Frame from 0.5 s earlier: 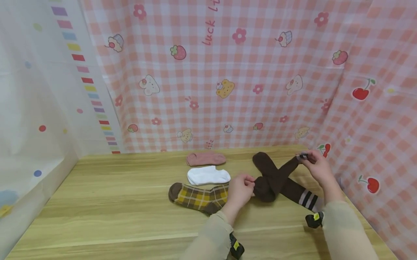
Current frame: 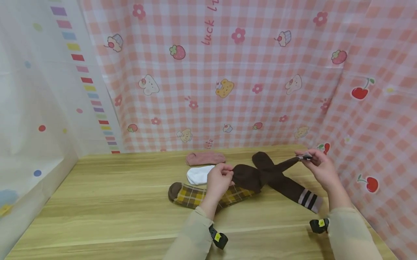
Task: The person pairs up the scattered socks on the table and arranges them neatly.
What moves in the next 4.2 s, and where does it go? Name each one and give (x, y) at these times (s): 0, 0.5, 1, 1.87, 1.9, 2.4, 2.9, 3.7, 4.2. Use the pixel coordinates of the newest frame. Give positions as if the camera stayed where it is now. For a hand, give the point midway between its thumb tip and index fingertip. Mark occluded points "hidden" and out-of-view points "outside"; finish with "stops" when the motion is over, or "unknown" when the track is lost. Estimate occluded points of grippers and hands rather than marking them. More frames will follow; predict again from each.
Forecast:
brown sock with striped cuff: (262, 176) (250, 173) (238, 178) (219, 198) (219, 200) (213, 217) (214, 228) stops
left hand: (232, 169) (218, 165) (205, 167) (183, 184) (182, 185) (171, 204) (173, 214) (169, 216) (166, 206)
right hand: (295, 155) (285, 157) (275, 165) (259, 181) (258, 182) (250, 196) (248, 204) (246, 208) (252, 200)

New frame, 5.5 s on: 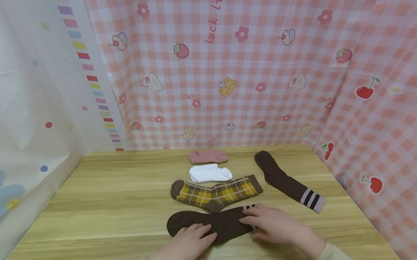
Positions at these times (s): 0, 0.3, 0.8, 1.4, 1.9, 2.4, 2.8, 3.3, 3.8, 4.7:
brown sock with striped cuff: (285, 182) (285, 182) (285, 182) (285, 182) (285, 182) (285, 182) (285, 182) (285, 182) (270, 172) (285, 173)
left hand: (214, 245) (214, 248) (208, 246) (201, 238) (204, 221) (208, 213) (212, 209) (217, 205) (224, 203) (229, 200)
right hand: (242, 224) (240, 229) (242, 228) (245, 217) (255, 197) (263, 187) (266, 181) (266, 180) (268, 184) (279, 165)

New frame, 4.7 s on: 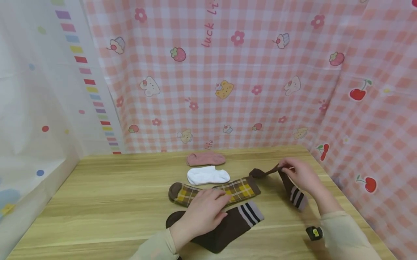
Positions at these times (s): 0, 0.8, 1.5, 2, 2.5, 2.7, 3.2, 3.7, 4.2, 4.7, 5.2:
brown sock with striped cuff: (281, 173) (272, 196) (270, 202) (269, 203) (269, 203) (269, 203) (269, 203) (269, 203) (269, 203) stops
left hand: (227, 201) (230, 198) (245, 190) (251, 185) (254, 181) (254, 180) (253, 180) (254, 182) (254, 183) (255, 187) (257, 192)
right hand: (276, 166) (273, 191) (271, 203) (275, 197) (282, 190) (284, 190) (285, 194) (287, 198) stops

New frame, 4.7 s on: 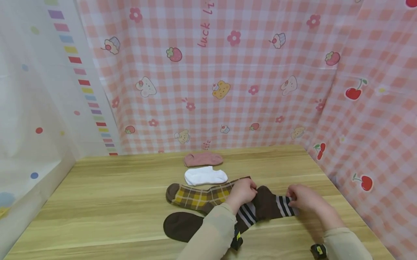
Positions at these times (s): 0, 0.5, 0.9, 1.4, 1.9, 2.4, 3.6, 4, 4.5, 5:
brown sock with striped cuff: (267, 204) (268, 206) (268, 206) (269, 204) (272, 198) (270, 188) (260, 176) (254, 175) (248, 178) (238, 183)
left hand: (253, 187) (255, 192) (254, 191) (255, 183) (251, 175) (241, 167) (217, 165) (212, 165) (206, 164) (198, 167)
right hand: (284, 198) (284, 198) (286, 196) (292, 188) (300, 175) (304, 170) (306, 163) (299, 162) (290, 162) (278, 164)

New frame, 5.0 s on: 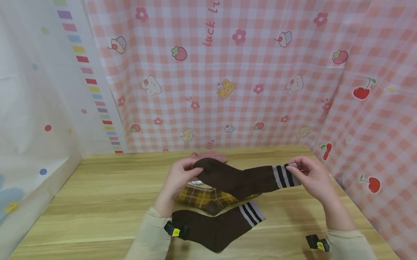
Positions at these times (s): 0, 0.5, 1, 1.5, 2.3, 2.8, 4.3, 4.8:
brown sock with striped cuff: (242, 183) (232, 191) (224, 203) (219, 220) (218, 229) stops
left hand: (202, 166) (195, 174) (182, 188) (179, 203) (177, 212) (178, 215) (176, 213) (175, 211)
right hand: (283, 164) (273, 170) (263, 181) (259, 193) (252, 199) (249, 198) stops

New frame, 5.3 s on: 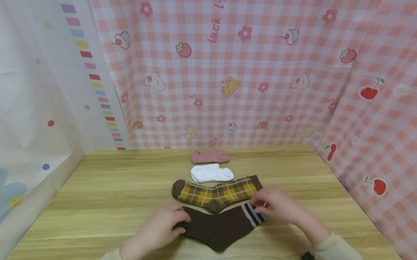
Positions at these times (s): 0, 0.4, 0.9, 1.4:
left hand: (187, 220) (189, 234) (189, 235) unknown
right hand: (250, 204) (249, 220) (250, 223) unknown

